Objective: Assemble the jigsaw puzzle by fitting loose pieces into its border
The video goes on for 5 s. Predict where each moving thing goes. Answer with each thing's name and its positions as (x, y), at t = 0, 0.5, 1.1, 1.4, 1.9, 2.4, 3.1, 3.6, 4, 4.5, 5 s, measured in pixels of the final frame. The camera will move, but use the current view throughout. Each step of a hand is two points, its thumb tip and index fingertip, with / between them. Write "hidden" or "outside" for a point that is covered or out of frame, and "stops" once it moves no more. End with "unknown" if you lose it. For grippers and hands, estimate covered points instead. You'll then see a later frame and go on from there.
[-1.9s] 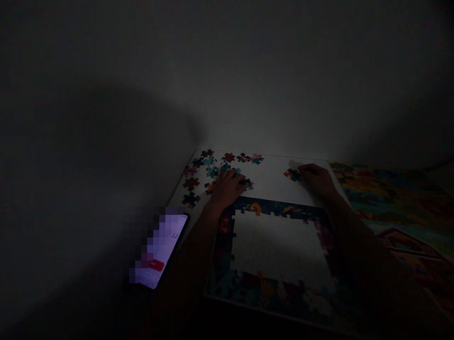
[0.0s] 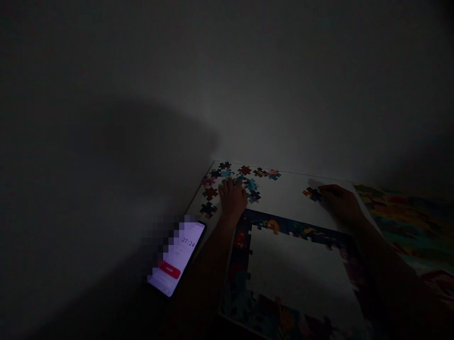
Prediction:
teal patterned puzzle piece: (240, 179) (240, 179) (240, 179) (240, 179) (240, 179) (240, 179) (240, 179) (240, 179) (240, 179) (253, 187) (265, 193)
left hand: (242, 191)/(240, 182) (249, 191)/(247, 184) (254, 193)/(253, 187) (260, 198)/(259, 189) (234, 189)/(235, 181) (242, 190)/(244, 184) (250, 192)/(250, 183) (249, 192)/(251, 180) (246, 192)/(250, 178) (246, 194)/(254, 178) (257, 198)/(265, 183)
right hand: (321, 191)/(318, 190) (321, 191)/(318, 191) (321, 191)/(318, 191) (320, 190)/(317, 190) (320, 191)/(317, 191) (320, 191)/(316, 190) (320, 191)/(318, 190) (319, 190)/(317, 190) (319, 190)/(317, 190) (322, 189)/(318, 188) (304, 194)/(297, 185)

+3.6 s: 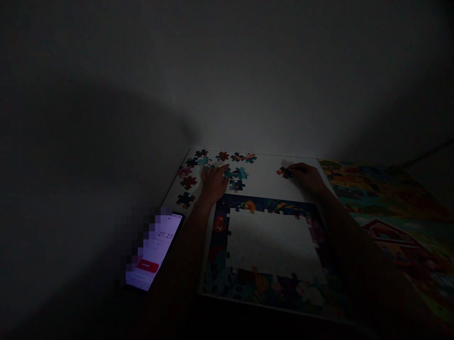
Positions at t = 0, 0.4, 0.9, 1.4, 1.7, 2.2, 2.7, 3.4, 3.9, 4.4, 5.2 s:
teal patterned puzzle piece: (229, 174) (229, 174) (228, 173) (239, 176) (248, 197) (249, 203) (251, 204) (280, 180) (279, 181) (278, 182) (274, 186)
left hand: (226, 178)/(228, 166) (224, 178)/(227, 164) (223, 180)/(230, 164) (233, 183)/(240, 167) (244, 197)/(252, 183) (250, 197)/(256, 191) (252, 197)/(258, 190) (246, 188)/(249, 185) (239, 184)/(244, 183) (243, 190)/(250, 188) (263, 209)/(263, 195)
right hand: (290, 169)/(289, 169) (290, 169)/(288, 169) (292, 168)/(290, 167) (273, 173)/(269, 166) (253, 197)/(253, 179) (255, 204)/(252, 193) (258, 204)/(254, 194) (287, 183)/(292, 181) (288, 185)/(290, 183) (287, 186)/(286, 180) (282, 189)/(280, 183)

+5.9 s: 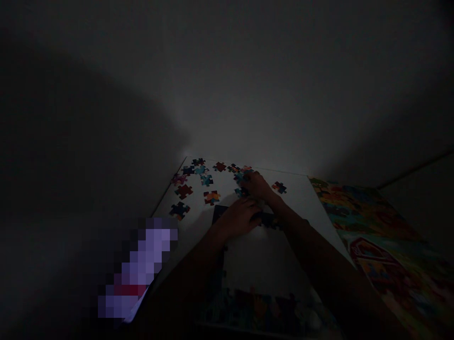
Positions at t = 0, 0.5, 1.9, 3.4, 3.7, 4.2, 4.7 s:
turquoise puzzle piece: (240, 178) hidden (265, 180) hidden (257, 187) stops
left hand: (261, 219)/(263, 213) (256, 209)/(258, 208) (219, 187)/(224, 184) (248, 203)/(241, 185) (246, 202)/(240, 186) stops

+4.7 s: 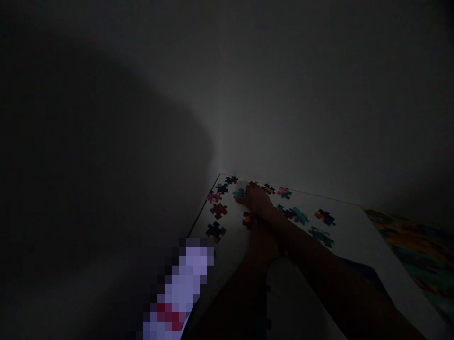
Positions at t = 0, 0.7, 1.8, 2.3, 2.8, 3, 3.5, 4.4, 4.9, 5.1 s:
light blue puzzle piece: (240, 195) (249, 203) (281, 203) (296, 195) (302, 199) (300, 201) (299, 204) (303, 202) stops
dark red puzzle piece: (253, 186) (253, 186) (253, 186) (253, 186) (253, 186) (253, 186) (253, 186) (254, 185) (276, 190) (311, 204)
left hand: (284, 231)/(280, 211) (287, 231)/(280, 215) (241, 202)/(242, 196) (240, 204)/(241, 198) (249, 206)/(256, 201) (255, 210)/(264, 206) (260, 213)/(267, 208) stops
right hand: (238, 199)/(245, 192) (254, 203)/(256, 197) (287, 203)/(285, 199) (303, 196)/(302, 192) (306, 201)/(307, 195) (304, 203)/(305, 197) (304, 204)/(302, 199) (251, 186)/(254, 184) (272, 187)/(278, 185) (313, 205)/(317, 198)

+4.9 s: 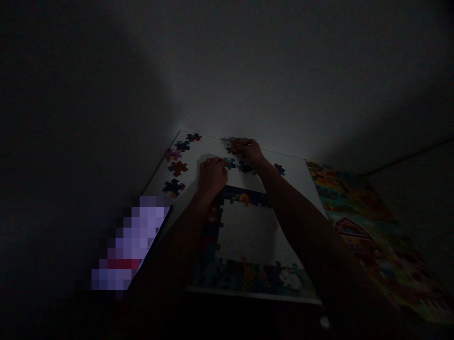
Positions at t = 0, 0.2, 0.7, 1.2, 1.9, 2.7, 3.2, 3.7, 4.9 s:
dark red puzzle piece: (236, 147) (265, 158) (296, 182) (298, 181) (298, 184) (286, 190) (231, 232) (229, 248) (228, 248)
left hand: (222, 169)/(228, 166) (222, 168)/(227, 165) (222, 165)/(229, 162) (307, 253)/(309, 254) (322, 295)/(317, 275) (204, 286)/(212, 276) (203, 285)/(210, 276) (203, 285)/(209, 275) (204, 284)/(212, 271)
right hand: (232, 144)/(239, 143) (265, 159)/(271, 153) (297, 183)/(293, 177) (295, 183)/(290, 178) (295, 184)/(292, 178) (285, 189)/(282, 184) (234, 233)/(230, 224) (230, 246)/(227, 241) (231, 247)/(226, 244)

